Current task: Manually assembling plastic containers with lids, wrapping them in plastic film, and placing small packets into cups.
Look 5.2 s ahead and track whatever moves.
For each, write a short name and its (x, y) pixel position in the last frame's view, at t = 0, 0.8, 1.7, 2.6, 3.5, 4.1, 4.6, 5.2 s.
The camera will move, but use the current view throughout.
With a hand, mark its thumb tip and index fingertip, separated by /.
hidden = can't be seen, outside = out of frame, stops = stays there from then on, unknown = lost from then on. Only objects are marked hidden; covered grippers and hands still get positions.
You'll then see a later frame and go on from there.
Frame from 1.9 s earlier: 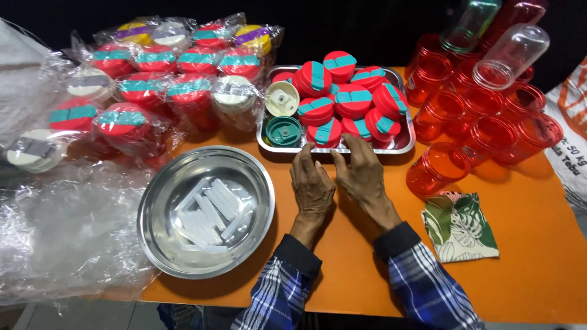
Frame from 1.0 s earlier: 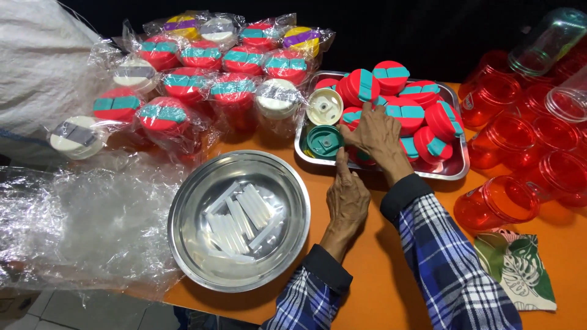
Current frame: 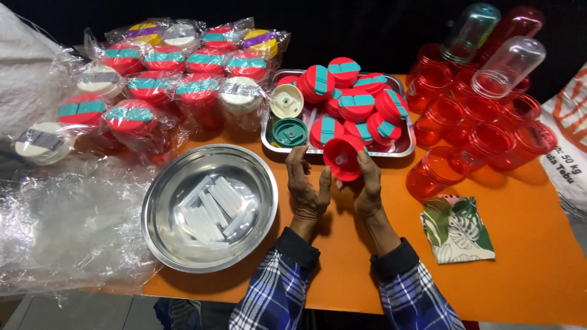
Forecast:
red lid with teal flip tabs: (344, 158) (327, 183) (328, 182) (321, 173) (320, 188) (320, 184) (314, 174) (326, 181)
green leaf-print cloth: (457, 229) (457, 229) (371, 209) (323, 188) (339, 170) (338, 178) (328, 185) (329, 193)
left hand: (328, 168)/(306, 147) (308, 159)/(330, 166) (306, 163)/(325, 161) (309, 161)/(332, 162) (310, 168)/(322, 165) (307, 163)/(323, 165) (300, 161)/(316, 161) (316, 163)/(332, 167)
right hand: (362, 155)/(344, 155) (375, 200)/(372, 210) (388, 196)/(390, 209) (314, 218)/(319, 194) (331, 191)/(337, 178) (349, 190)/(338, 182) (321, 198)/(323, 190) (338, 184)/(336, 177)

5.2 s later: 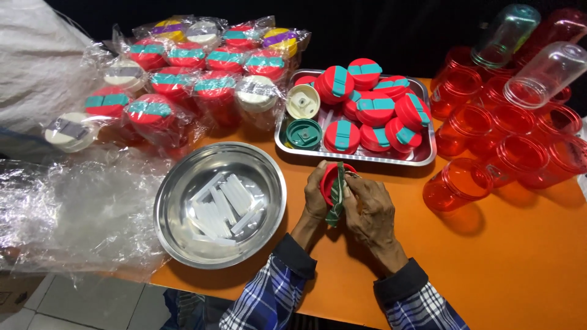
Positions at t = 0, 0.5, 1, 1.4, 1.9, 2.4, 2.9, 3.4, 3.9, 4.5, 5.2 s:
green leaf-print cloth: (338, 195) (353, 175) (353, 176) (337, 176) (342, 198) (359, 168) (357, 175) (353, 169) (342, 184) (350, 186) (363, 177)
left hand: (327, 165)/(343, 169) (342, 166)/(351, 163) (341, 164)/(354, 175) (321, 159)/(338, 173) (326, 163)/(345, 175) (327, 167)/(345, 176) (312, 165)/(330, 167) (327, 169)/(343, 173) (332, 166)/(338, 161) (344, 168)/(327, 156) (344, 173)/(339, 167)
right hand: (348, 187)/(346, 179) (346, 187)/(346, 177) (349, 185)/(350, 180) (344, 195)/(350, 191) (344, 189)/(343, 173) (335, 203)/(338, 190) (345, 188)/(352, 183) (339, 190)/(340, 185) (334, 189)/(334, 190) (345, 190)/(345, 190) (368, 191)/(365, 172)

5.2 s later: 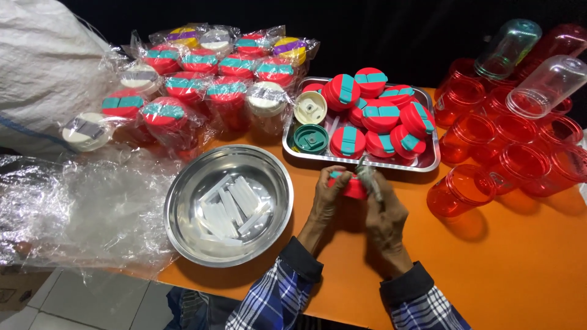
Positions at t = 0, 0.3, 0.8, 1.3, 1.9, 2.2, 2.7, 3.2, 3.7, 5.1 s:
red lid with teal flip tabs: (349, 184) (343, 180) (336, 189) (338, 191) (337, 199) (342, 183) (339, 176) hidden hidden (330, 173)
green leaf-print cloth: (369, 179) (358, 176) (349, 181) (352, 180) (353, 188) (357, 188) (337, 192) (342, 185) (342, 181) (347, 181)
left hand: (350, 175)/(345, 169) (331, 161)/(338, 171) (321, 162)/(351, 178) (332, 178)/(346, 183) (343, 189)/(342, 187) (333, 166)/(347, 175) (316, 161)/(340, 169) (326, 173)/(344, 175) (331, 177)/(342, 167) (326, 163)/(333, 166)
right hand: (373, 192)/(371, 173) (361, 192)/(357, 175) (349, 196)/(344, 178) (339, 198)/(340, 181) (340, 196)/(348, 176) (341, 195)/(359, 179) (333, 197)/(328, 185) (340, 204)/(340, 187) (346, 196)/(342, 181) (339, 199)/(346, 175)

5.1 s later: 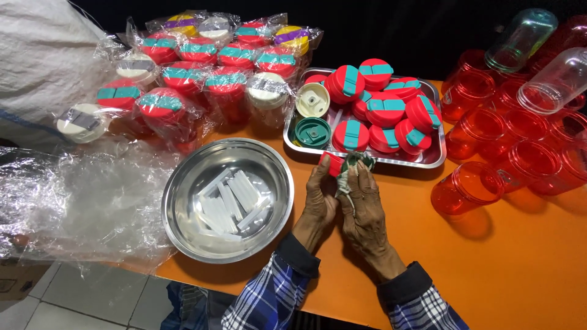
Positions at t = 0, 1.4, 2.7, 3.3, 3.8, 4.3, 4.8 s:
red lid with teal flip tabs: (334, 167) (359, 173) (367, 191) (364, 195) stops
green leaf-print cloth: (352, 175) (370, 177) (428, 264) (428, 252) (434, 256) stops
left hand: (330, 156)/(337, 160) (372, 187)/(357, 160) (377, 212)/(357, 165) (380, 222)/(352, 168) (309, 263)/(303, 262) (237, 228)/(236, 190) (238, 210)/(231, 181)
right hand: (342, 194)/(351, 169) (375, 179)/(361, 175) (453, 251)/(458, 266) (430, 241)/(439, 232) (296, 211)/(290, 202) (260, 192)/(261, 186) (254, 190)/(253, 181)

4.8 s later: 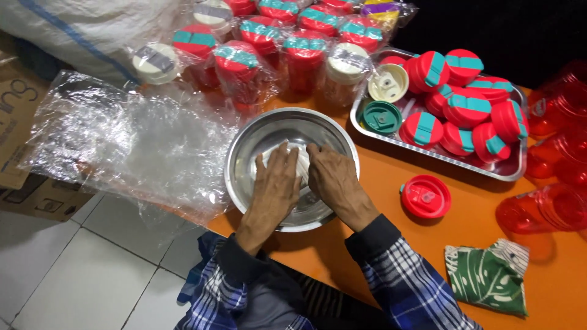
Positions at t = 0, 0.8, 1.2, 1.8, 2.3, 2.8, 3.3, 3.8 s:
short translucent plastic straw: hidden (464, 171) (465, 178) (448, 182) (442, 183) stops
left hand: (298, 183)/(298, 152) (452, 188)/(448, 162) (449, 215)/(440, 175) (423, 195)/(427, 185) stops
right hand: (315, 166)/(315, 156) (453, 172)/(456, 165) (463, 176)/(467, 168) (446, 181)/(448, 173) (439, 182)/(442, 177) (434, 185)/(440, 184) (435, 186)/(437, 180) (435, 187)/(440, 186)

